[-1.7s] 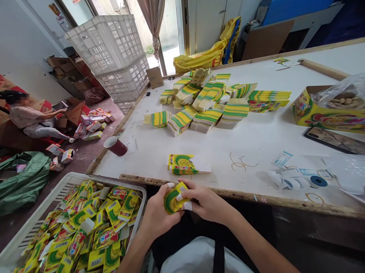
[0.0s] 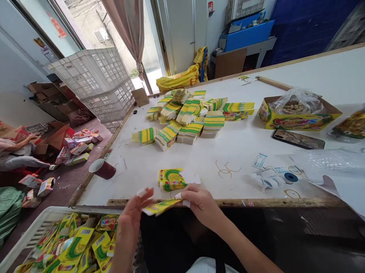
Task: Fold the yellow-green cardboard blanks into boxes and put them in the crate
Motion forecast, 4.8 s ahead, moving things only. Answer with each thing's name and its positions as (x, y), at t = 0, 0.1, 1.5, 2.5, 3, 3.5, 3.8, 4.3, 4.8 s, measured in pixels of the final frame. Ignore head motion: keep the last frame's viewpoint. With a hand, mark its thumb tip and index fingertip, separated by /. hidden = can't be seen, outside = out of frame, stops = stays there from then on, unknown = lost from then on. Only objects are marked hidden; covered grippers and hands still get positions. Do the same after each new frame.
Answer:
yellow-green cardboard box: (163, 206) (166, 217) (163, 218) (136, 217) hidden hidden hidden hidden hidden
yellow-green cardboard box: (173, 179) (173, 179) (173, 179) (173, 179) (174, 180) (173, 180) (174, 182) (166, 183) (154, 194)
left hand: (128, 215)/(145, 193) (149, 226)/(153, 189) unknown
right hand: (184, 197)/(175, 203) (182, 203)/(174, 210) (165, 228)/(157, 202) (174, 211)/(170, 190) (188, 186)/(183, 180) (186, 187)/(184, 180) (188, 187)/(185, 180) (179, 193)/(182, 184) (169, 216)/(169, 200)

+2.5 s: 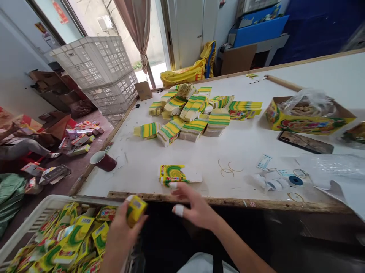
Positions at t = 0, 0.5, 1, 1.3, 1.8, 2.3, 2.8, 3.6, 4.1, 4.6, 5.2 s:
yellow-green cardboard box: (173, 174) (175, 177) (174, 177) (175, 178) (167, 179) (157, 190) (178, 201) (187, 214) (178, 211) (167, 207) hidden
yellow-green cardboard box: hidden hidden hidden hidden hidden (174, 175) (174, 175) (174, 175) (174, 175) (174, 175) (167, 186)
left hand: (140, 214)/(129, 202) (121, 237)/(111, 227) (88, 230)/(66, 230) (99, 257)/(89, 248) (134, 223)/(127, 192) (144, 179)/(159, 181) (142, 199)/(161, 175) (192, 224)/(186, 203) (184, 223)/(175, 204) (172, 215)/(161, 199) (162, 213)/(154, 193)
right hand: (175, 207)/(171, 186) (189, 183)/(185, 177) (187, 184)/(185, 177) (189, 184)/(186, 177) (180, 189)/(183, 181) (170, 212)/(171, 196) (200, 193)/(192, 199) (187, 204)/(174, 194) (187, 217)/(173, 199) (177, 209)/(174, 182) (181, 198)/(180, 180)

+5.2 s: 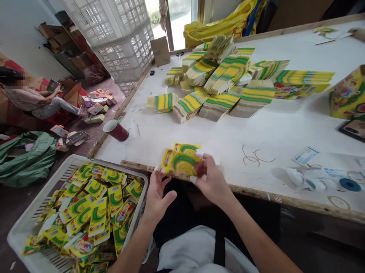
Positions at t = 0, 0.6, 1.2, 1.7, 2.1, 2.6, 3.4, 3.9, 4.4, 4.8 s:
yellow-green cardboard box: (180, 164) (171, 182) (189, 189) (195, 195) (191, 191) (182, 186) hidden hidden hidden hidden
yellow-green cardboard box: (187, 149) (187, 149) (187, 149) (187, 149) (187, 149) (187, 149) (187, 154) (164, 181) (164, 188) (174, 190)
left hand: (174, 189)/(166, 168) (163, 186)/(169, 174) (193, 201)/(188, 178) (197, 206)/(193, 187) (192, 198)/(185, 180) (181, 194)/(173, 176) (178, 184)/(172, 172) (143, 184)/(163, 167) unknown
right hand: (194, 177)/(195, 159) (180, 197)/(182, 188) (202, 193)/(200, 176) (194, 199)/(184, 173) (198, 192)/(187, 177) (189, 195)/(190, 164) (202, 165)/(197, 150) (176, 203)/(181, 176) (170, 212)/(173, 198) (195, 188)/(194, 193)

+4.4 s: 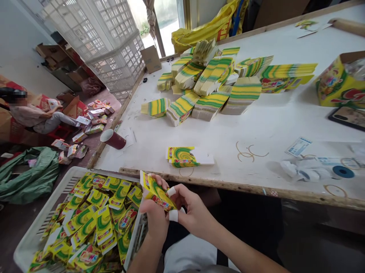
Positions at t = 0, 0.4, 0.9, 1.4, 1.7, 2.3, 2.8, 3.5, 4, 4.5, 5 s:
yellow-green cardboard box: (157, 193) (166, 193) (188, 190) (184, 191) (183, 188) (173, 185) hidden hidden hidden hidden hidden
yellow-green cardboard box: (182, 155) (182, 155) (182, 155) (182, 155) (182, 155) (182, 155) (183, 155) (153, 183) (163, 188) (174, 193) (182, 200)
right hand: (166, 216)/(169, 201) (189, 189)/(188, 195) (197, 185)/(196, 161) (189, 194)/(179, 173) (193, 187)/(183, 170) (186, 188)/(182, 168) (197, 164)/(190, 153) (173, 202)/(169, 181) (176, 195)/(172, 189) (183, 201)/(177, 201) (182, 191)/(172, 178)

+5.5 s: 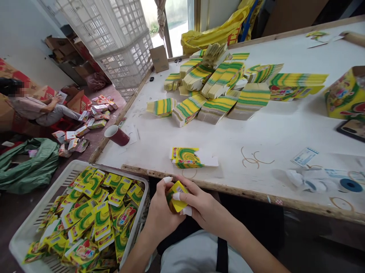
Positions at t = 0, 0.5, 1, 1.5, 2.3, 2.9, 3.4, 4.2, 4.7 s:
yellow-green cardboard box: (177, 197) (173, 190) hidden hidden hidden hidden hidden hidden hidden
yellow-green cardboard box: (186, 156) (186, 156) (185, 156) (148, 183) (175, 198) (190, 198) (182, 195) (105, 200) hidden
yellow-green cardboard box: hidden hidden hidden (186, 156) (186, 156) (186, 156) (186, 156) (184, 157) (160, 180)
left hand: (181, 206)/(172, 181) (172, 197)/(164, 176) (153, 193)/(145, 180) (133, 186)/(154, 171) (173, 209)/(171, 172) (191, 207)/(187, 185) (182, 204)/(176, 179) (119, 193)/(101, 189) (152, 190)/(165, 167)
right hand: (184, 203)/(171, 198) (182, 199)/(175, 180) (199, 164)/(194, 151) (158, 216)/(157, 187) (189, 194)/(179, 199) (188, 189)/(178, 175) (187, 202)/(175, 200) (198, 164)/(192, 153) (178, 194)/(178, 177)

